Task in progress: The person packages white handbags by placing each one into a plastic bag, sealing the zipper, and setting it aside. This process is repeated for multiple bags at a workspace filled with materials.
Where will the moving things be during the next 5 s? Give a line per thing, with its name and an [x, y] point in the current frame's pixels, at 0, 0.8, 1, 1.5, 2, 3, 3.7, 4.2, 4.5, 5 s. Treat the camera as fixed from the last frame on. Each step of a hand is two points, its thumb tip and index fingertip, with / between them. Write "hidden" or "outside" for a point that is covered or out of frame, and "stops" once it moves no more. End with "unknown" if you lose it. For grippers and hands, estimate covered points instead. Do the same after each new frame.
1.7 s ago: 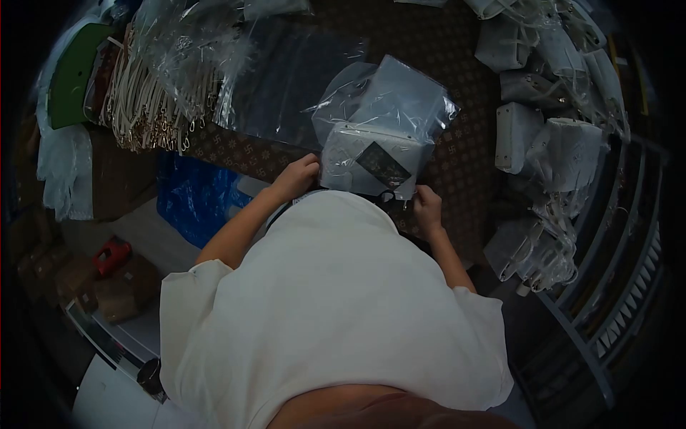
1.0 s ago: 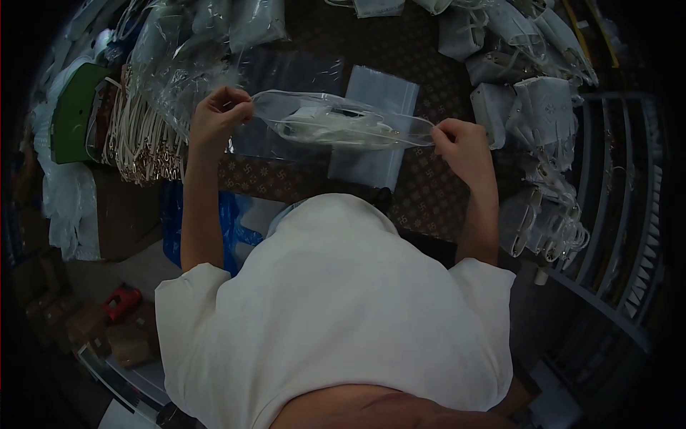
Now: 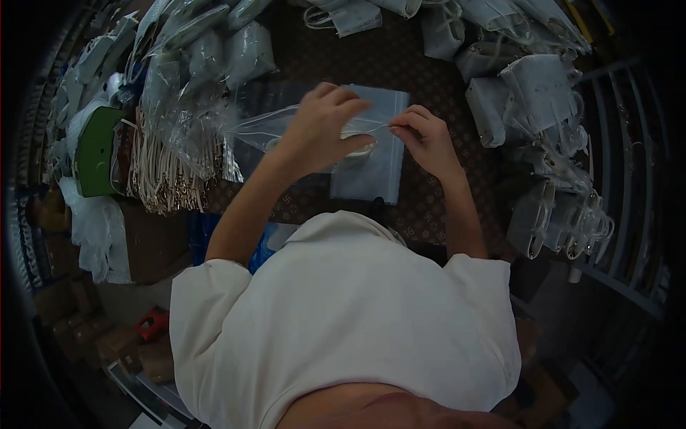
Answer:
white handbag: [348, 150] [338, 147] [329, 146] [312, 151] [307, 148] [136, 104] hidden hidden hidden hidden
clear plastic zip bag: [277, 132] [331, 138] [329, 137] [310, 141] [307, 138] [134, 104] hidden hidden hidden hidden
clear plastic zip bag: hidden hidden hidden hidden hidden [276, 136] [285, 131] [308, 105] [318, 127] [328, 144]
left hand: [358, 125]/[364, 98] [348, 126]/[352, 121] [268, 130]/[268, 126] [233, 131]/[236, 129] [236, 134]/[234, 126] [128, 136]/[136, 123] [278, 145]/[269, 139] [282, 144]/[287, 135] [275, 158]/[278, 154] [352, 180]/[351, 168]
right hand: [396, 131]/[397, 126] [400, 123]/[401, 121] [410, 119]/[408, 116] [405, 113]/[404, 111] [410, 115]/[411, 115] [422, 154]/[421, 149] [382, 169]/[382, 165] [319, 150]/[308, 151] [360, 142]/[357, 149] [345, 170]/[345, 175]

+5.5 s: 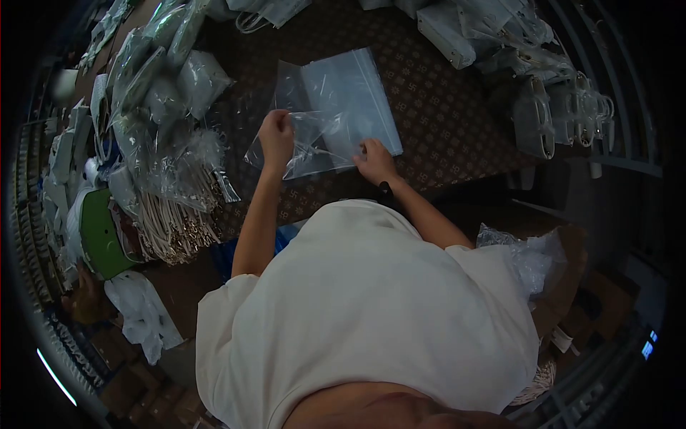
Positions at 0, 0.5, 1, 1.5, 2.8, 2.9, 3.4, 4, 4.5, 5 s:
white handbag: [533, 120] [533, 120] [533, 120] [527, 135] [326, 113] [324, 112] [304, 132] [307, 135] [319, 142] [284, 143]
clear plastic zip bag: [302, 127] [332, 121] [338, 93] [309, 103] [262, 118] [261, 118] [271, 103] [280, 107] [308, 130] [276, 134]
left hand: [288, 117]/[287, 116] [291, 129]/[289, 132] [293, 81]/[293, 85] [290, 99]/[287, 96] [302, 160]/[292, 150] [302, 155]/[290, 147] [268, 156]/[264, 141] [277, 168]/[273, 162] [279, 182]/[277, 179] [199, 169]/[204, 162]
right hand: [353, 155]/[361, 158] [378, 113]/[382, 99] [499, 120]/[501, 112] [548, 144]/[548, 136] [346, 116]/[338, 113] [346, 111]/[337, 110] [333, 189]/[337, 188] [337, 97]/[340, 97] [386, 132]/[388, 135] [351, 78]/[350, 84]

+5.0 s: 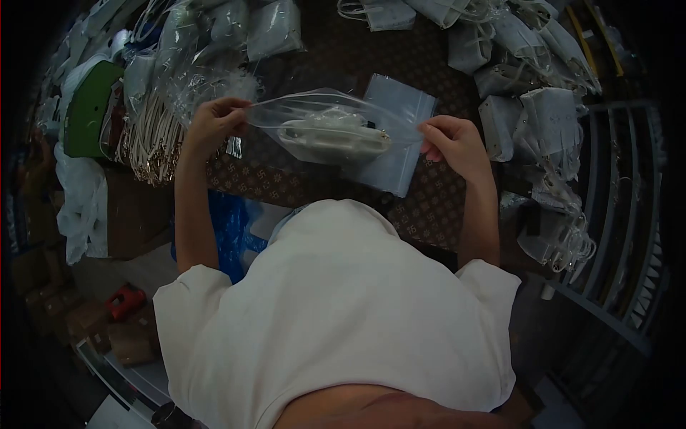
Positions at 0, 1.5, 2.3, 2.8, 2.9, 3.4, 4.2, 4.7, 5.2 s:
white handbag: [334, 138] [387, 150] [343, 142] [271, 118] [210, 86] [143, 70] hidden hidden hidden
clear plastic zip bag: [334, 127] [348, 134] [344, 133] [262, 102] [198, 77] [150, 62] hidden hidden hidden
white handbag: [552, 193] [552, 193] [552, 193] [552, 193] [552, 193] [552, 193] [552, 193] [555, 193] [476, 211]
clear plastic zip bag: hidden hidden hidden hidden hidden [296, 122] [289, 54] [324, 118] [317, 118]
left hand: [241, 110]/[249, 106] [398, 131]/[398, 127] [270, 126]/[275, 88] [232, 107]/[233, 103] [169, 104]/[171, 103] [179, 71]/[174, 73] [288, 99]/[292, 92] [342, 164]/[337, 155] [343, 163]/[337, 154]
right hand: [429, 127]/[422, 129] [429, 136]/[431, 134] [441, 132]/[440, 129] [407, 162]/[407, 157] [405, 163]/[405, 159] [385, 164]/[385, 162] [502, 191]/[500, 192] [541, 183]/[543, 190] [492, 232]/[491, 231]

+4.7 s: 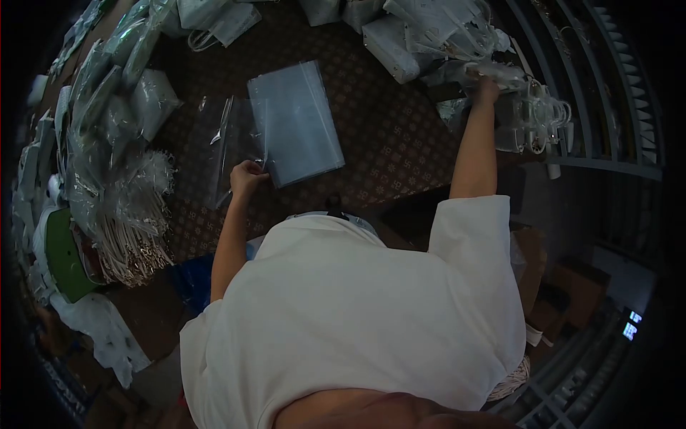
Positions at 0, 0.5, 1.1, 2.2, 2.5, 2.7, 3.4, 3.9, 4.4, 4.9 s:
white handbag: [491, 75] [408, 142] [367, 139] [367, 139] [367, 139] [367, 139] [305, 157] [266, 140] [261, 141] [234, 156]
clear plastic zip bag: [227, 148] [222, 152] [224, 152] [227, 145] [225, 149] [230, 132] [212, 157] [200, 153] [199, 161] [208, 147]
left hand: [266, 176]/[258, 171] [266, 175]/[258, 170] [266, 176]/[257, 174] [203, 173]/[200, 169] [194, 134]/[199, 137] [181, 125]/[183, 128] [209, 140]/[207, 134] [223, 193]/[217, 180] [238, 195]/[231, 189] [231, 197]/[232, 191]
right hand: [472, 74]/[480, 80] [438, 153]/[438, 152] [263, 169]/[268, 168] [251, 133]/[248, 112] [257, 197]/[250, 186] [406, 128]/[411, 109] [336, 164]/[331, 161] [285, 147]/[276, 147] [281, 151]/[272, 150] [240, 209]/[239, 208]

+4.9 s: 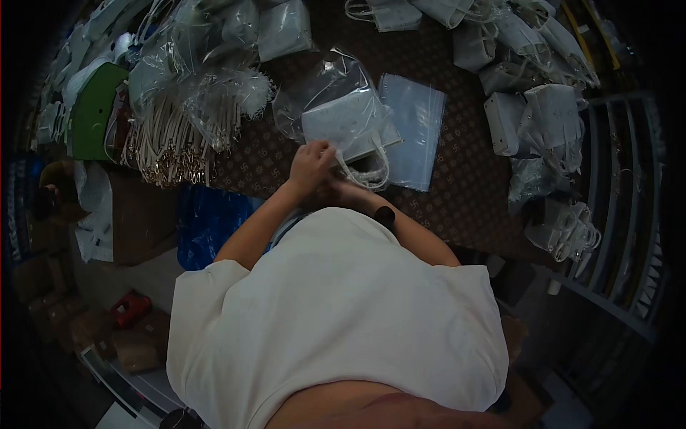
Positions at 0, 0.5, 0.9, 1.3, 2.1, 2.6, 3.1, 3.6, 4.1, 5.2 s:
white handbag: [349, 128] [345, 138] [354, 161] [342, 119] [326, 132] [310, 125] [358, 137] [344, 130] [350, 119] [138, 94]
clear plastic zip bag: [330, 104] [329, 107] [344, 146] [344, 118] [321, 128] [299, 126] [329, 129] [347, 127] [349, 112] [142, 89]
left hand: [330, 161]/[336, 156] [305, 167]/[302, 159] [305, 204]/[306, 202] [260, 120]/[265, 132] [243, 127]/[244, 111] [403, 131]/[400, 125] [367, 123]/[367, 118] [213, 131]/[213, 123] [298, 104]/[303, 101] [219, 113]/[210, 96]
right hand: [327, 176]/[319, 174] [393, 121]/[392, 116] [404, 191]/[403, 190] [433, 113]/[431, 119] [405, 118]/[406, 115] [416, 129]/[416, 127] [413, 128]/[414, 126] [444, 119]/[444, 117] [453, 122]/[452, 110] [415, 161]/[421, 158]

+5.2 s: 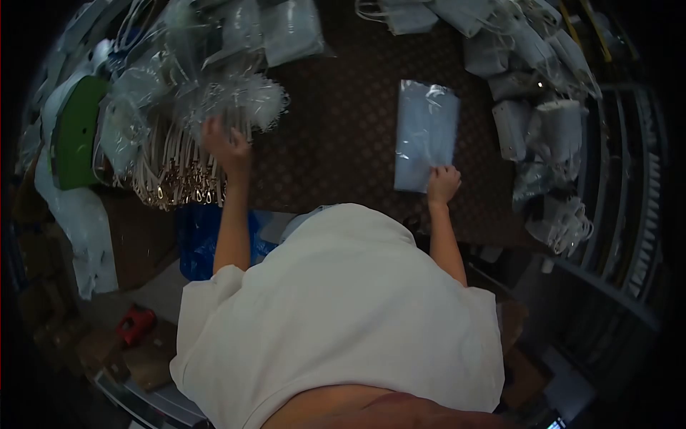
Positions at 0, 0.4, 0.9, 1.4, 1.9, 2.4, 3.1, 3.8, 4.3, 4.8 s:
clear plastic zip bag: [427, 134] [379, 111] [401, 122] [412, 161] [417, 148] [422, 132] [442, 146] [399, 154] [399, 142] [383, 131]
white handbag: hidden hidden hidden [583, 232] [583, 232] [583, 232] [583, 232] [576, 232] [564, 266] [432, 197]
left hand: [234, 132]/[223, 114] [383, 146]/[372, 133] [417, 166]/[426, 150] [395, 143]/[394, 126] [430, 164]/[427, 158] [431, 142]/[431, 138] [405, 99]/[406, 109] [401, 132]/[392, 132] [400, 109]/[396, 107] [411, 122]/[409, 116]
right hand: [432, 170]/[437, 166] [372, 183]/[369, 170] [442, 159]/[433, 155] [437, 179]/[438, 185] [435, 159]/[432, 164] [453, 139]/[458, 143] [460, 203]/[465, 195] [562, 237]/[564, 238] [570, 287]/[570, 284] [451, 203]/[444, 204]

